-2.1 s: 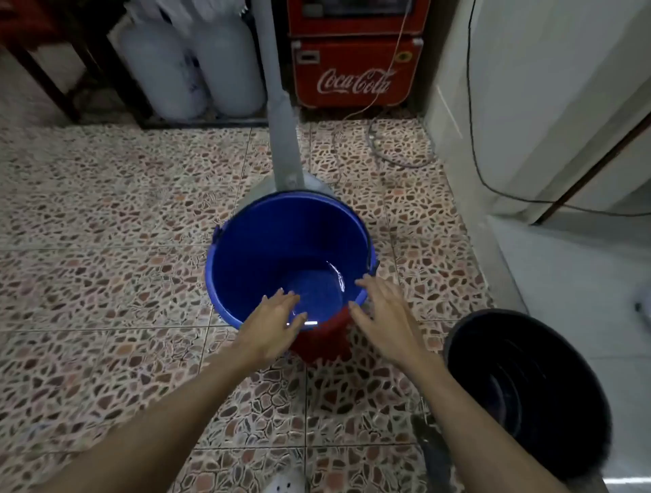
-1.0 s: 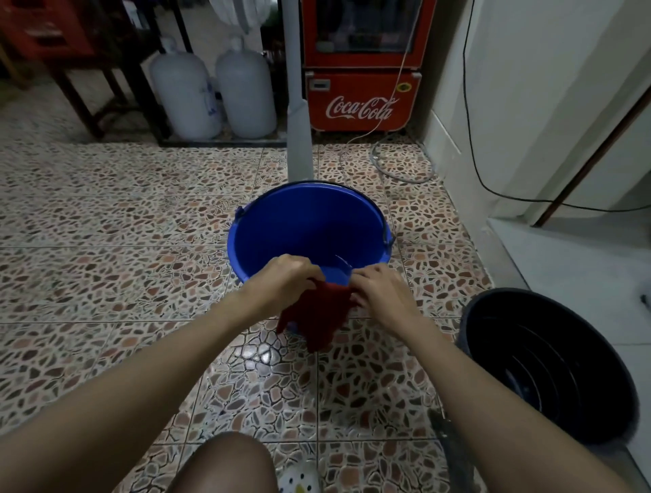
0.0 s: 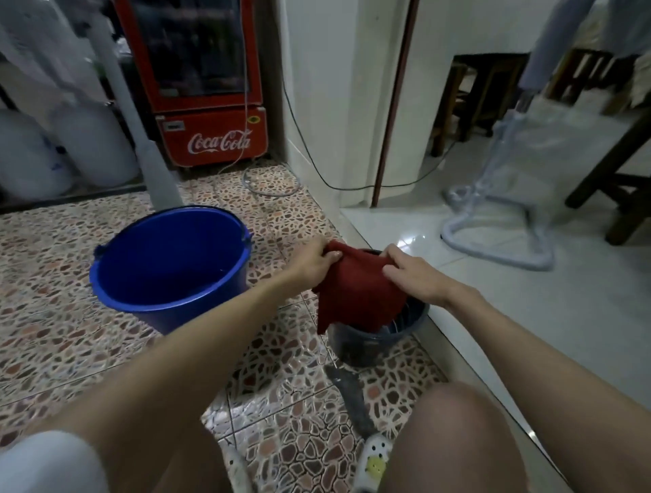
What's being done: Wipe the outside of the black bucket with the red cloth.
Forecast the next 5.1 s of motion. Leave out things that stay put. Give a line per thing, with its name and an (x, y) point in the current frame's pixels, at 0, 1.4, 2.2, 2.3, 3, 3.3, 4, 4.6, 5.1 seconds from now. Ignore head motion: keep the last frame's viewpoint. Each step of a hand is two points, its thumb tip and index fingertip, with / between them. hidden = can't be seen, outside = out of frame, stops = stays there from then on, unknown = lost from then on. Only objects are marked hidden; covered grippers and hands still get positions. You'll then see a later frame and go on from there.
red cloth: (358, 288) (416, 289) (340, 296) (338, 297) (351, 303) (375, 309) (374, 310) (327, 302) (361, 306)
black bucket: (376, 323) (355, 310) (354, 336) (354, 337) (353, 342) (352, 339) (350, 344) (351, 340) (350, 346)
left hand: (341, 252)/(334, 254) (348, 273)/(352, 275) (318, 303)/(325, 289) (318, 306)/(326, 290) (320, 292)/(332, 297) (318, 303)/(331, 301) (314, 291)/(319, 296) (311, 308)/(321, 308) (317, 287)/(337, 300)
right hand: (377, 276)/(378, 270) (429, 272)/(419, 272) (329, 299)/(328, 289) (330, 301)/(327, 290) (349, 304)/(348, 292) (373, 310)/(374, 303) (375, 311)/(376, 304) (333, 303)/(332, 293) (364, 313)/(364, 299)

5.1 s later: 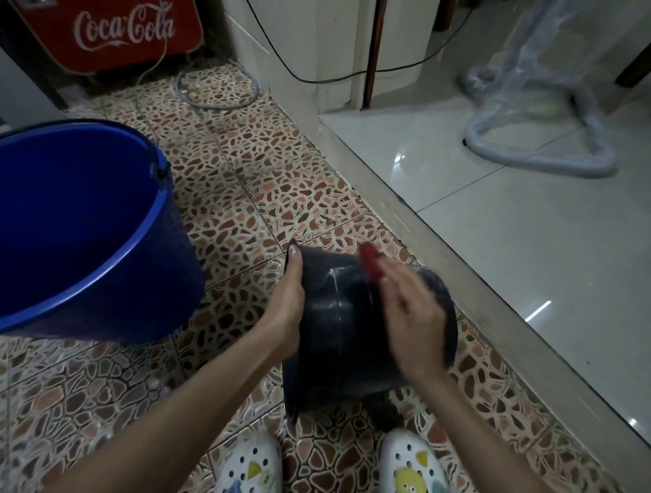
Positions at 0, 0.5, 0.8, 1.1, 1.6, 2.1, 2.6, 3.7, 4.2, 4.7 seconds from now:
red cloth: (374, 266) (394, 254) (321, 268) (400, 267) (326, 266) (320, 267) (337, 261) (400, 264) (414, 293) (373, 280)
black bucket: (361, 325) (348, 307) (353, 305) (347, 307) (355, 311) (356, 314) (348, 299) (341, 302) (339, 310) (341, 309)
left hand: (301, 247)/(338, 265) (288, 279)/(313, 271) (291, 290)/(282, 244) (289, 300)/(289, 264) (291, 309)/(285, 261) (290, 258)/(291, 237) (283, 300)/(274, 264) (284, 276)/(271, 246) (278, 303)/(282, 282) (275, 266)/(279, 244)
right hand: (386, 282)/(383, 258) (403, 259)/(401, 247) (333, 286)/(328, 261) (409, 273)/(406, 259) (339, 281)/(332, 260) (330, 290)/(323, 266) (350, 276)/(342, 256) (393, 258)/(389, 245) (417, 261)/(414, 252) (378, 261)/(375, 251)

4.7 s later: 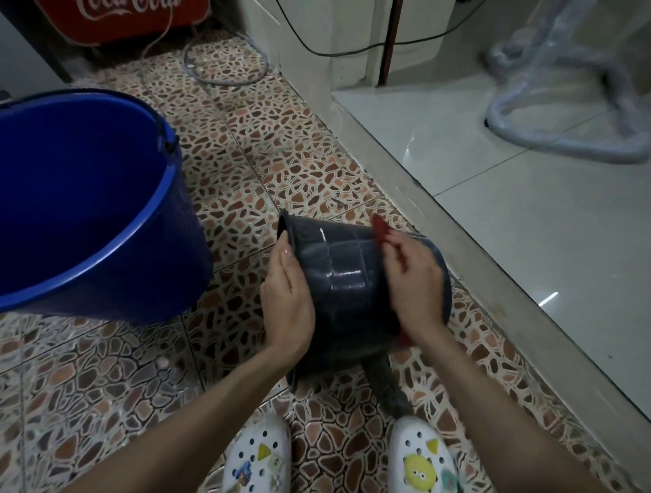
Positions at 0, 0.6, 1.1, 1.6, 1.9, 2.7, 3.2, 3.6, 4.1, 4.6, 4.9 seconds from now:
red cloth: (390, 266) (413, 277) (390, 238) (340, 241) (389, 251) (339, 243) (323, 257) (440, 272) (412, 233) (357, 237) (392, 243)
black bucket: (358, 295) (357, 289) (362, 293) (364, 296) (354, 271) (367, 295) (360, 282) (358, 290) (354, 291) (357, 279) (353, 287)
left hand: (290, 249)/(294, 226) (306, 289)/(302, 261) (304, 276)/(300, 244) (299, 252)/(307, 233) (315, 251)/(304, 216) (292, 241)/(299, 226) (289, 256)/(290, 233) (301, 285)/(301, 260) (295, 246)/(312, 243) (307, 279)/(293, 243) (299, 254)/(286, 229)
right hand: (396, 247)/(393, 236) (422, 250)/(419, 235) (393, 248)/(393, 234) (366, 249)/(363, 236) (392, 234)/(388, 222) (344, 257)/(342, 239) (330, 266)/(327, 249) (446, 237)/(442, 236) (416, 239)/(416, 229) (373, 247)/(369, 232) (397, 225)/(394, 213)

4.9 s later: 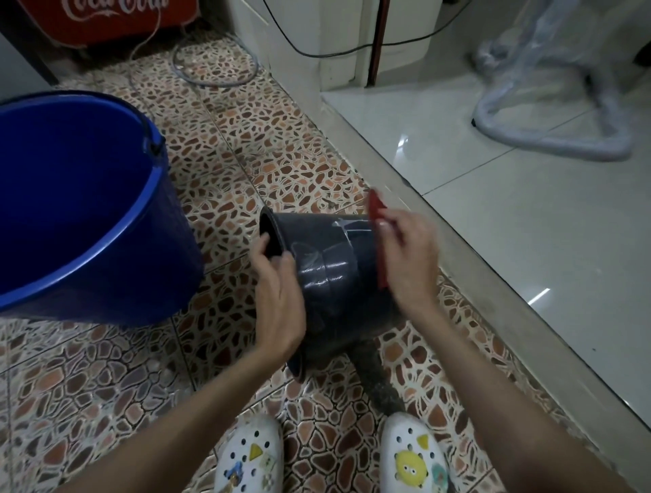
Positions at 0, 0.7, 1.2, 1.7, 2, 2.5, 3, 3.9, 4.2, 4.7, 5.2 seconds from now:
red cloth: (379, 240) (323, 261) (341, 251) (400, 237) (379, 250) (319, 257) (316, 256) (420, 248) (341, 257) (330, 252) (319, 263)
black bucket: (341, 285) (349, 274) (346, 280) (343, 281) (343, 279) (348, 285) (344, 272) (345, 273) (348, 282) (350, 284) (345, 285)
left hand: (286, 252)/(273, 228) (286, 265)/(277, 233) (287, 248)/(272, 220) (289, 259)/(278, 231) (289, 278)/(276, 245) (276, 241)/(283, 224) (286, 264)/(274, 230) (291, 260)/(277, 223) (294, 290)/(279, 249) (285, 239)/(277, 211) (282, 256)/(270, 223)
right hand: (384, 222)/(381, 211) (324, 262)/(321, 244) (348, 240)/(345, 223) (391, 224)/(388, 215) (375, 243)/(373, 230) (320, 251)/(317, 235) (312, 256)/(309, 238) (417, 229)/(416, 222) (335, 257)/(334, 240) (334, 248)/(328, 231) (308, 271)/(302, 253)

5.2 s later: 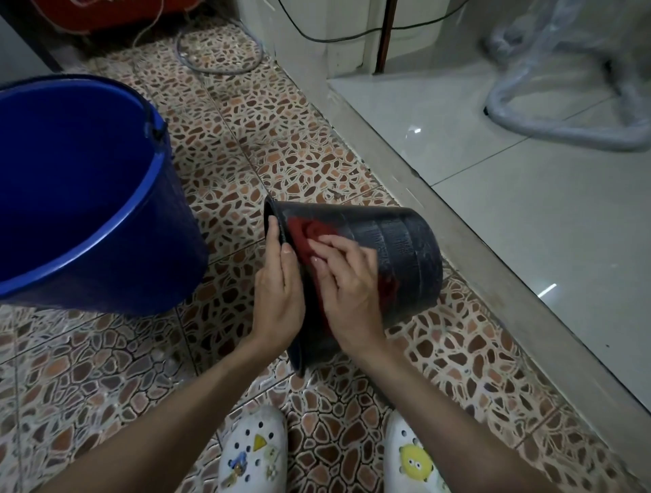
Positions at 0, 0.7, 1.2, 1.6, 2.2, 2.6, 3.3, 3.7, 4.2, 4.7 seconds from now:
red cloth: (325, 254) (364, 246) (346, 240) (326, 244) (338, 242) (390, 232) (337, 242) (380, 233) (382, 237) (429, 227)
black bucket: (352, 276) (354, 268) (352, 271) (357, 273) (359, 279) (360, 266) (361, 275) (363, 276) (364, 283) (365, 276)
left hand: (288, 246)/(275, 212) (304, 279)/(286, 234) (294, 245)/(281, 210) (308, 274)/(288, 231) (293, 233)/(283, 207) (308, 262)/(293, 223) (301, 241)/(290, 208) (307, 277)/(288, 237) (302, 265)/(299, 243) (305, 250)/(294, 216)
right hand: (314, 262)/(309, 243) (376, 242)/(374, 229) (341, 238)/(339, 222) (330, 231)/(323, 213) (327, 241)/(319, 226) (403, 211)/(396, 202) (338, 245)/(328, 228) (375, 221)/(368, 210) (389, 220)/(381, 212) (423, 214)/(418, 206)

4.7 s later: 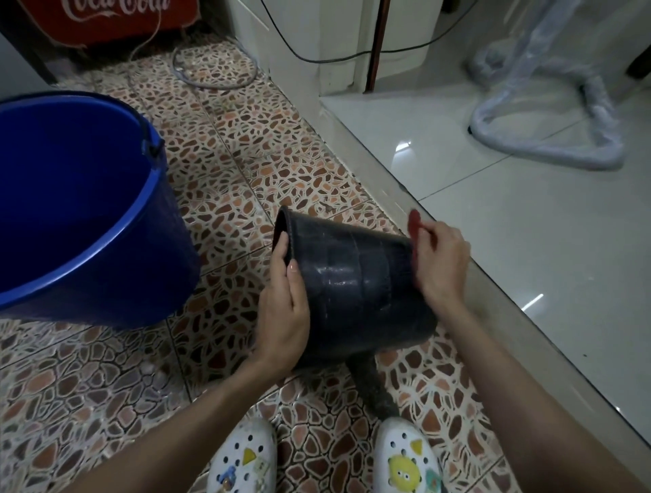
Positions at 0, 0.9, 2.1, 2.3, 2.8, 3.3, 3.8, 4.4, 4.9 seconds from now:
red cloth: (415, 242) (396, 258) (409, 254) (326, 260) (332, 259) (330, 249) (328, 256) (352, 254) (345, 252)
black bucket: (353, 289) (354, 290) (359, 292) (359, 292) (356, 298) (357, 286) (362, 290) (362, 299) (359, 280)
left hand: (296, 264)/(286, 231) (308, 312)/(292, 271) (309, 309)/(296, 269) (307, 316)/(295, 277) (294, 253)/(302, 239) (302, 280)/(307, 256) (297, 297)/(299, 273) (297, 251)/(312, 252) (303, 294)/(304, 272)
right hand: (409, 229)/(404, 221) (393, 234)/(386, 225) (420, 239)/(412, 229) (317, 264)/(305, 247) (342, 253)/(328, 240) (326, 243)/(316, 227) (336, 249)/(326, 234) (360, 250)/(350, 234) (342, 250)/(333, 229)

